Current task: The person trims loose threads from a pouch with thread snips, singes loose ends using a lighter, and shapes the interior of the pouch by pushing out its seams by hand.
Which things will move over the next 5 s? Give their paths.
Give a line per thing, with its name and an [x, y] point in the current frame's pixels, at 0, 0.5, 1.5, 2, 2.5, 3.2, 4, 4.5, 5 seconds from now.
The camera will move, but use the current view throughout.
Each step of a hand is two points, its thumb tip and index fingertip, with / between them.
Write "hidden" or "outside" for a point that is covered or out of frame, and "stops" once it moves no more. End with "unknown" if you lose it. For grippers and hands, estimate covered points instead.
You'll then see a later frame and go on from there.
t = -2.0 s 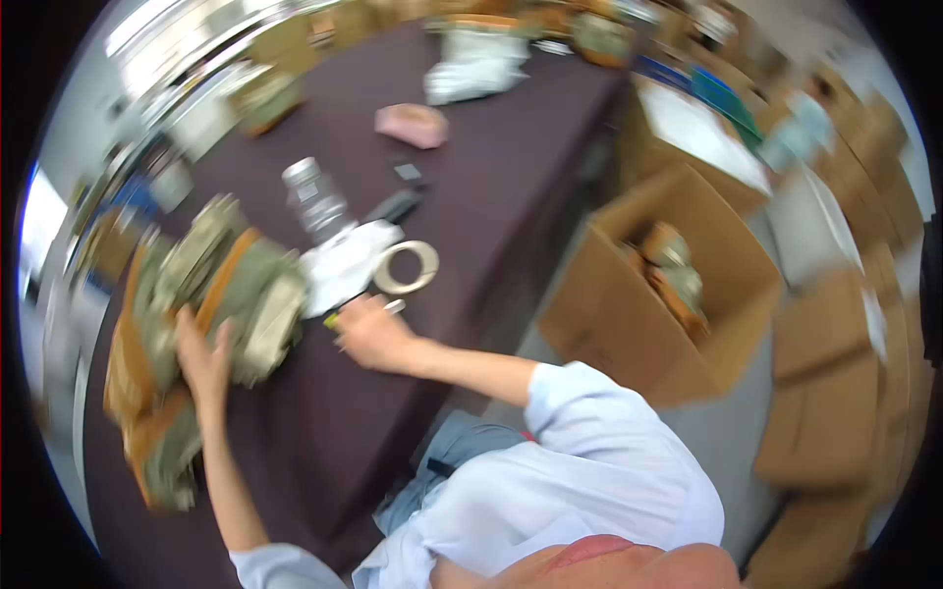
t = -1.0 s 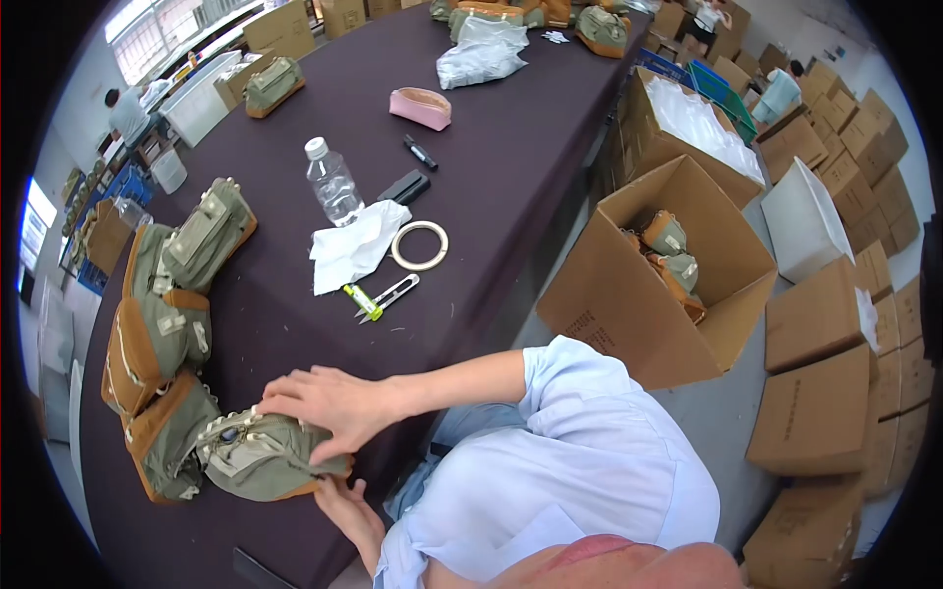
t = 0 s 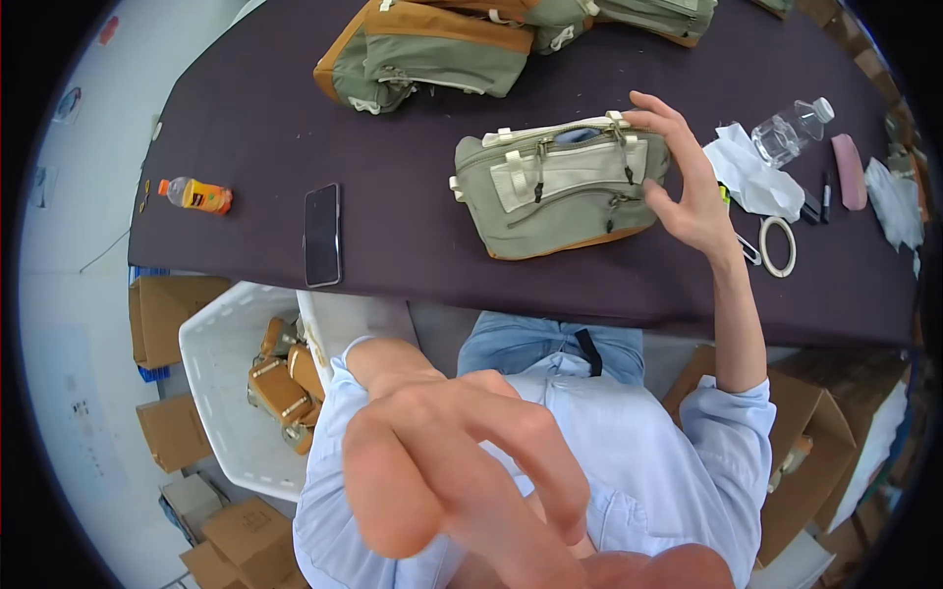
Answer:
green and tan canvas pouch: [560, 188] [556, 197] [562, 199] [563, 194] [569, 200] [550, 203] [574, 202] [585, 200] [567, 215]
left hand: [428, 573]/outside [406, 556]/[424, 565] [528, 571]/[492, 562] [529, 573]/[516, 575] [530, 174]/[551, 134] [496, 126]/[513, 124] [559, 194]/[545, 173] [569, 205]/[562, 194] [631, 219]/[606, 199]
right hand: [661, 186]/[634, 122] [655, 190]/[625, 126] [653, 190]/[628, 128] [616, 224]/[631, 226] [619, 162]/[631, 132] [621, 133]/[625, 131] [644, 133]/[649, 140] [669, 130]/[660, 153] [660, 132]/[653, 153]

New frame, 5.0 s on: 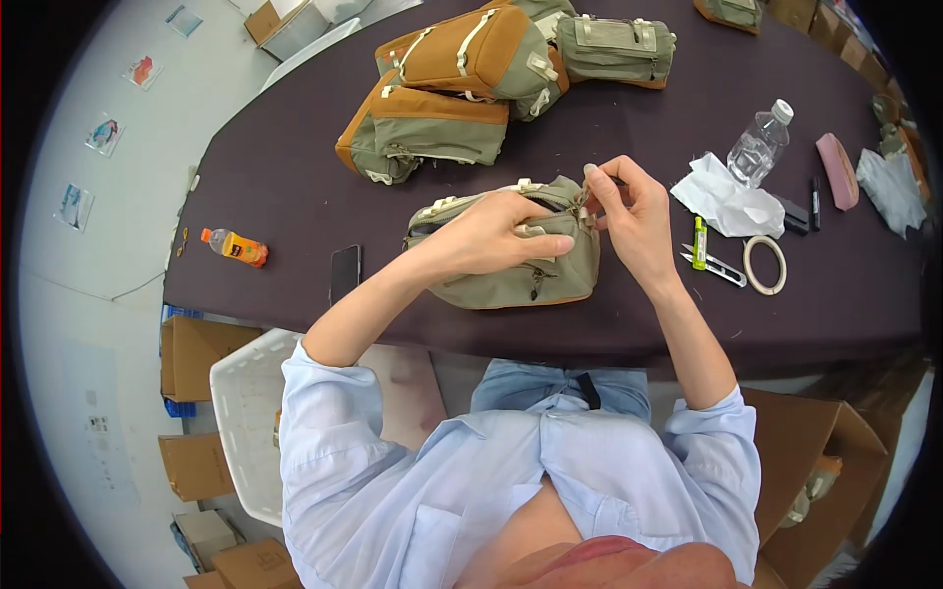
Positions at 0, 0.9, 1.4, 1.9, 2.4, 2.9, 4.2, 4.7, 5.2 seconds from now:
green and tan canvas pouch: [516, 253] [530, 258] [531, 257] [523, 249] [510, 254] [514, 243] [505, 237] [480, 260] [472, 259]
left hand: [569, 249]/[555, 237] [558, 249]/[562, 256] [568, 238]/[570, 230] [522, 241]/[548, 226] [507, 206]/[536, 213] [440, 179]/[499, 177] [457, 272]/[491, 222] [459, 233]/[510, 211] [447, 236]/[489, 214]
right hand: [587, 169]/[589, 188] [574, 164]/[575, 185] [568, 242]/[596, 171] [541, 259]/[533, 158] [537, 269]/[524, 162] [551, 275]/[552, 154] [535, 273]/[531, 163] [515, 290]/[513, 178] [512, 296]/[501, 185]

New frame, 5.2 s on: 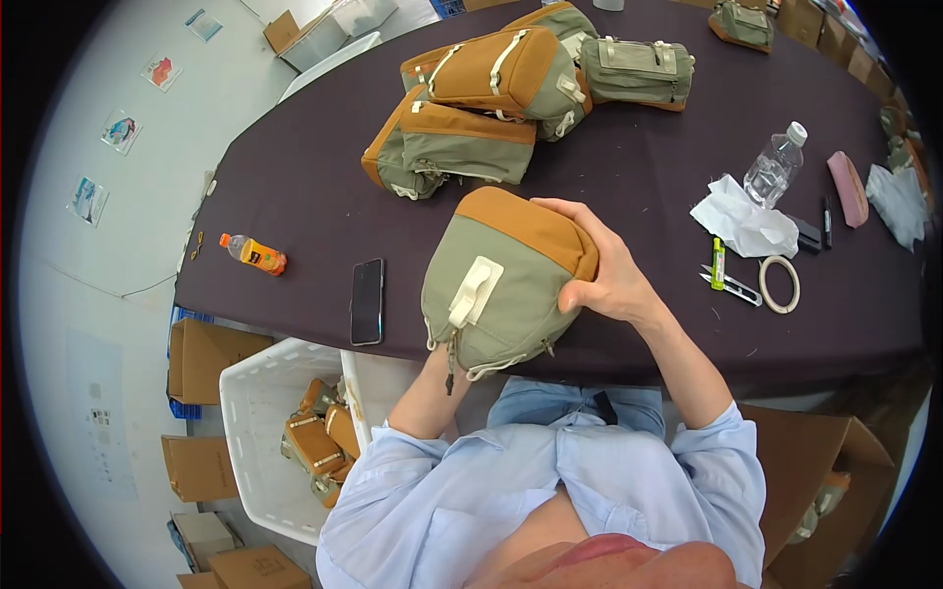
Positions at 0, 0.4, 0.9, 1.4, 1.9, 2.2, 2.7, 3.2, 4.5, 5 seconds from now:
left hand: [481, 254]/[520, 234] [504, 268]/[523, 232] [497, 271]/[503, 237] [503, 274]/[502, 239] [478, 248]/[511, 216] [487, 250]/[506, 213] [481, 244]/[516, 210] [470, 239]/[509, 209] [467, 242]/[500, 213] [478, 240]/[503, 209]
right hand: [548, 314]/[535, 206] [549, 303]/[532, 225] [530, 298]/[534, 237] [533, 299]/[531, 252] [545, 314]/[521, 221] [533, 314]/[515, 231] [544, 299]/[529, 231] [561, 287]/[539, 219] [554, 266]/[558, 200] [564, 262]/[565, 204]

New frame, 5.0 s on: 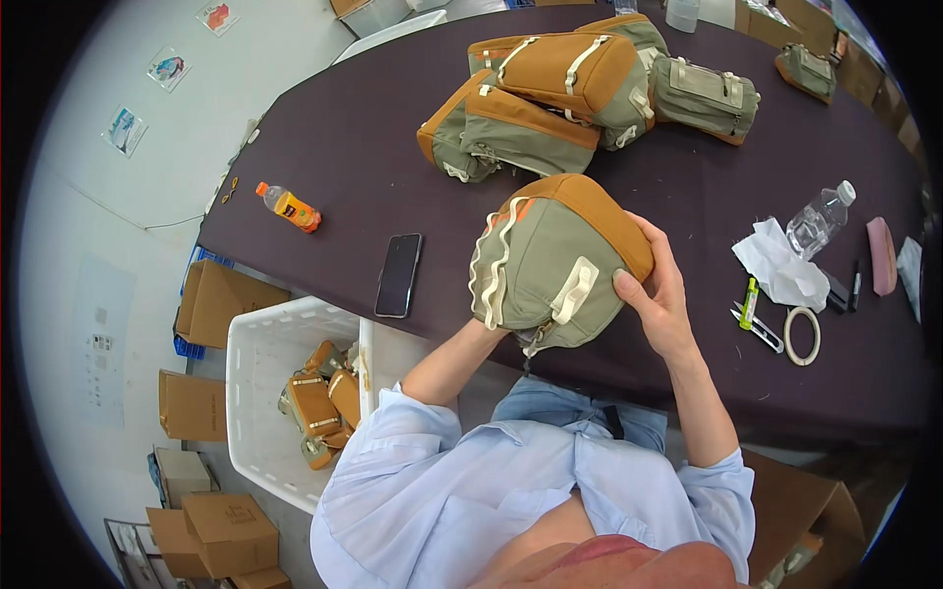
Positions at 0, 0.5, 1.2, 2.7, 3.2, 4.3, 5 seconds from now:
green and tan canvas pouch: [558, 262] [590, 222] [574, 274] [603, 288] [600, 279] [603, 276] [578, 260]
left hand: [531, 236]/[558, 210] [561, 326]/[559, 261] [601, 235]/[606, 240] [652, 248]/[636, 251] [618, 257]/[619, 234] [616, 275]/[623, 248] [564, 273]/[536, 265]
right hand: [614, 275]/[624, 217] [660, 234]/[656, 212] [638, 253]/[656, 243] [597, 345]/[625, 323] [590, 368]/[589, 324] [643, 338]/[643, 318] [619, 311]/[610, 297]

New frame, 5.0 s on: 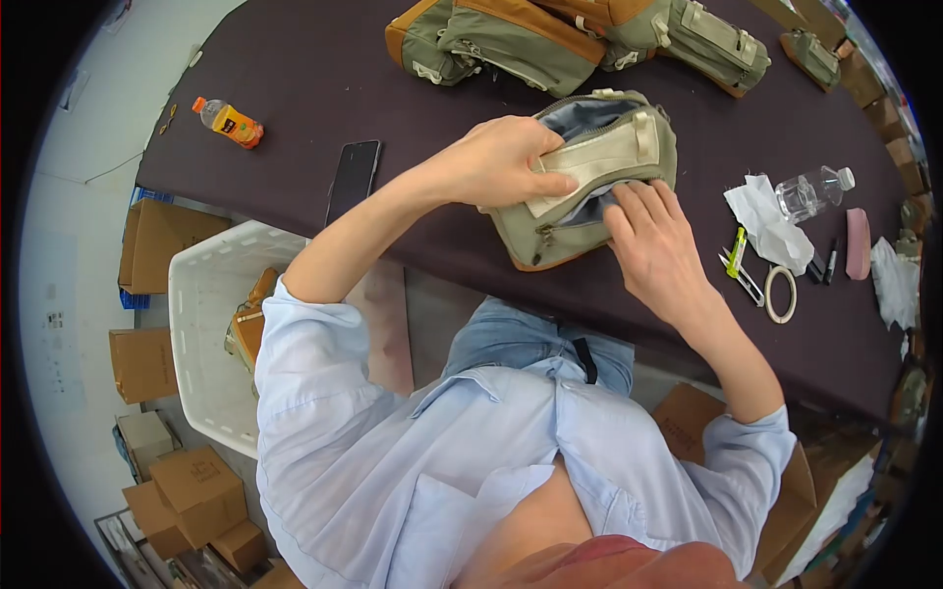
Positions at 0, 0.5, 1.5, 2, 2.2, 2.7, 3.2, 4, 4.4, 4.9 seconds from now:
green and tan canvas pouch: [586, 180] [598, 187] [602, 187] [596, 202] [581, 185] [569, 159] [571, 171] [595, 198] [600, 214] [588, 209]
left hand: [572, 192]/[536, 179] [591, 205]/[549, 194] [559, 238]/[567, 192] [558, 229]/[564, 193] [565, 159]/[568, 120] [511, 190]/[465, 114] [509, 188]/[476, 125] [542, 209]/[571, 186] [544, 294]/[594, 194] [537, 236]/[591, 175]
right hand: [622, 242]/[618, 226] [603, 261]/[605, 243] [683, 194]/[690, 195] [684, 184]/[689, 187] [670, 177]/[678, 158] [663, 142]/[658, 147] [679, 153]/[672, 160] [607, 270]/[657, 200] [609, 299]/[640, 237] [595, 303]/[616, 242]

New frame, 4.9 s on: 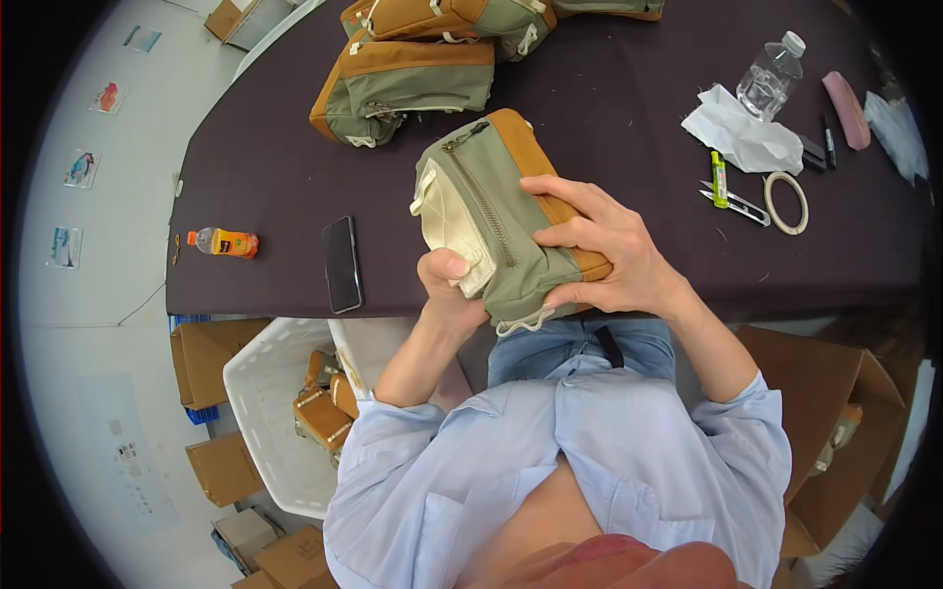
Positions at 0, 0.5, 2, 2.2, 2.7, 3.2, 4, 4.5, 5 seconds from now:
green and tan canvas pouch: [504, 218] [515, 209] [465, 194] [486, 193] [496, 207] [504, 205] [488, 216] stops
left hand: [458, 266]/[505, 180] [447, 243]/[497, 187] [505, 264]/[486, 255] [463, 249]/[458, 249] [477, 263]/[453, 217] [467, 267]/[464, 230] [561, 231]/[543, 190] [556, 222]/[547, 207] [567, 225]/[555, 210]
right hand: [549, 303]/[542, 238] [570, 283]/[547, 229] [533, 264]/[520, 227] [526, 225]/[503, 159] [551, 196]/[541, 148] [582, 202]/[559, 166] [560, 223]/[567, 160] [573, 214]/[571, 201] [594, 205]/[604, 200]

